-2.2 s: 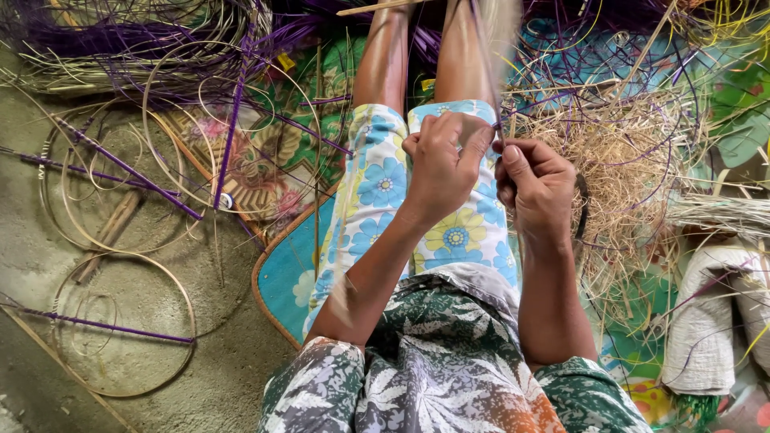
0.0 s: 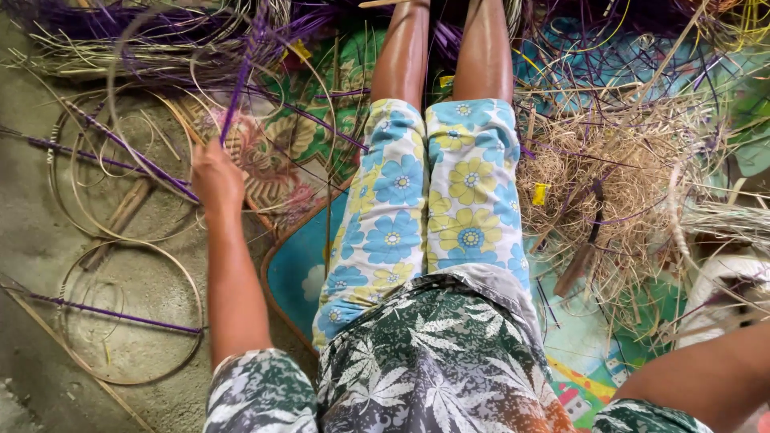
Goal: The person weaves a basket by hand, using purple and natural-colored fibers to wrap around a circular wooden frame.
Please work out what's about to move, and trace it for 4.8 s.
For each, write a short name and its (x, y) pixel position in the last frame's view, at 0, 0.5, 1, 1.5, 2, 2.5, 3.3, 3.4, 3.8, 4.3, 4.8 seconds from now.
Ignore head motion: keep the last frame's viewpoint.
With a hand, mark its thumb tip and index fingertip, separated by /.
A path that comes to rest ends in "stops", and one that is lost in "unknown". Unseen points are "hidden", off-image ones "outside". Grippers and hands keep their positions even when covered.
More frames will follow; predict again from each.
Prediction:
wooden hoop with purple-wrapped crossbar and long bare handle: hidden hidden (539, 118) (438, 161) (428, 173) (431, 176) (435, 180) stops
wooden hoop with thin, fully purple-wrapped stick: (236, 82) (438, 180) (434, 182) (430, 187) (424, 182) (427, 183) (435, 183) stops
left hand: (221, 154)/(221, 146) (408, 193)/(416, 166) (407, 146)/(410, 122) (352, 175)/(351, 162) (344, 182)/(340, 176) stops

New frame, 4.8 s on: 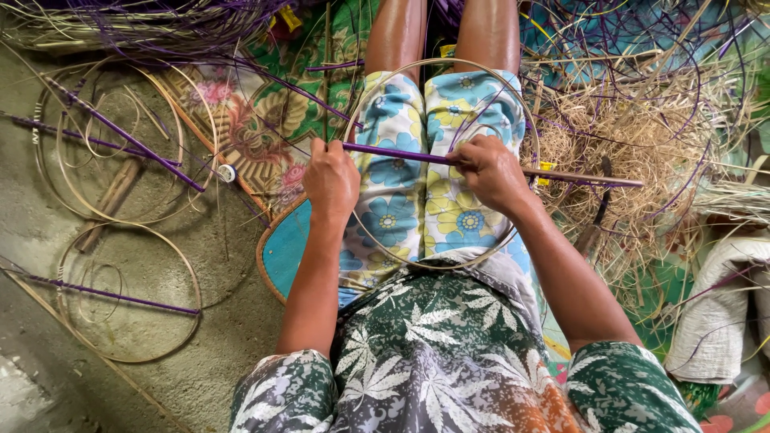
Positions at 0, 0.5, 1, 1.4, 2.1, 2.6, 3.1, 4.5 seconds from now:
wooden hoop with purple-wrapped crossbar and long bare handle: (439, 160) (446, 116) (468, 64) (473, 63) (495, 72) (495, 94) (505, 30) (591, 48)
left hand: (342, 158)/(340, 156) (356, 92)/(338, 63) (499, 145)/(505, 141) (509, 141)/(513, 142) (510, 133)/(508, 139) (495, 126)/(496, 134) (510, 131)/(506, 135) (373, 111)/(382, 85)
right hand: (456, 168)/(453, 163) (486, 180)/(485, 165) (497, 162)/(509, 149) (511, 152)/(521, 146) (505, 136)/(520, 137) (504, 145)/(501, 140) (513, 139)/(518, 126) (742, 92)/(741, 69)

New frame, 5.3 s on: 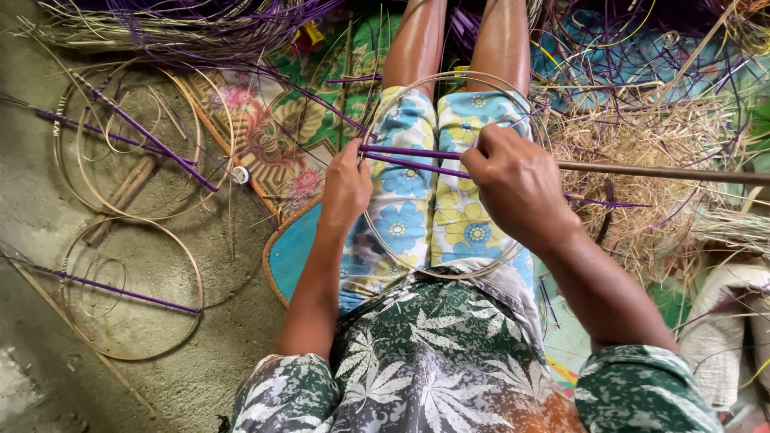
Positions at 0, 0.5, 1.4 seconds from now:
right hand: (485, 153)/(481, 167) (472, 164)/(470, 170) (465, 171)/(466, 170)

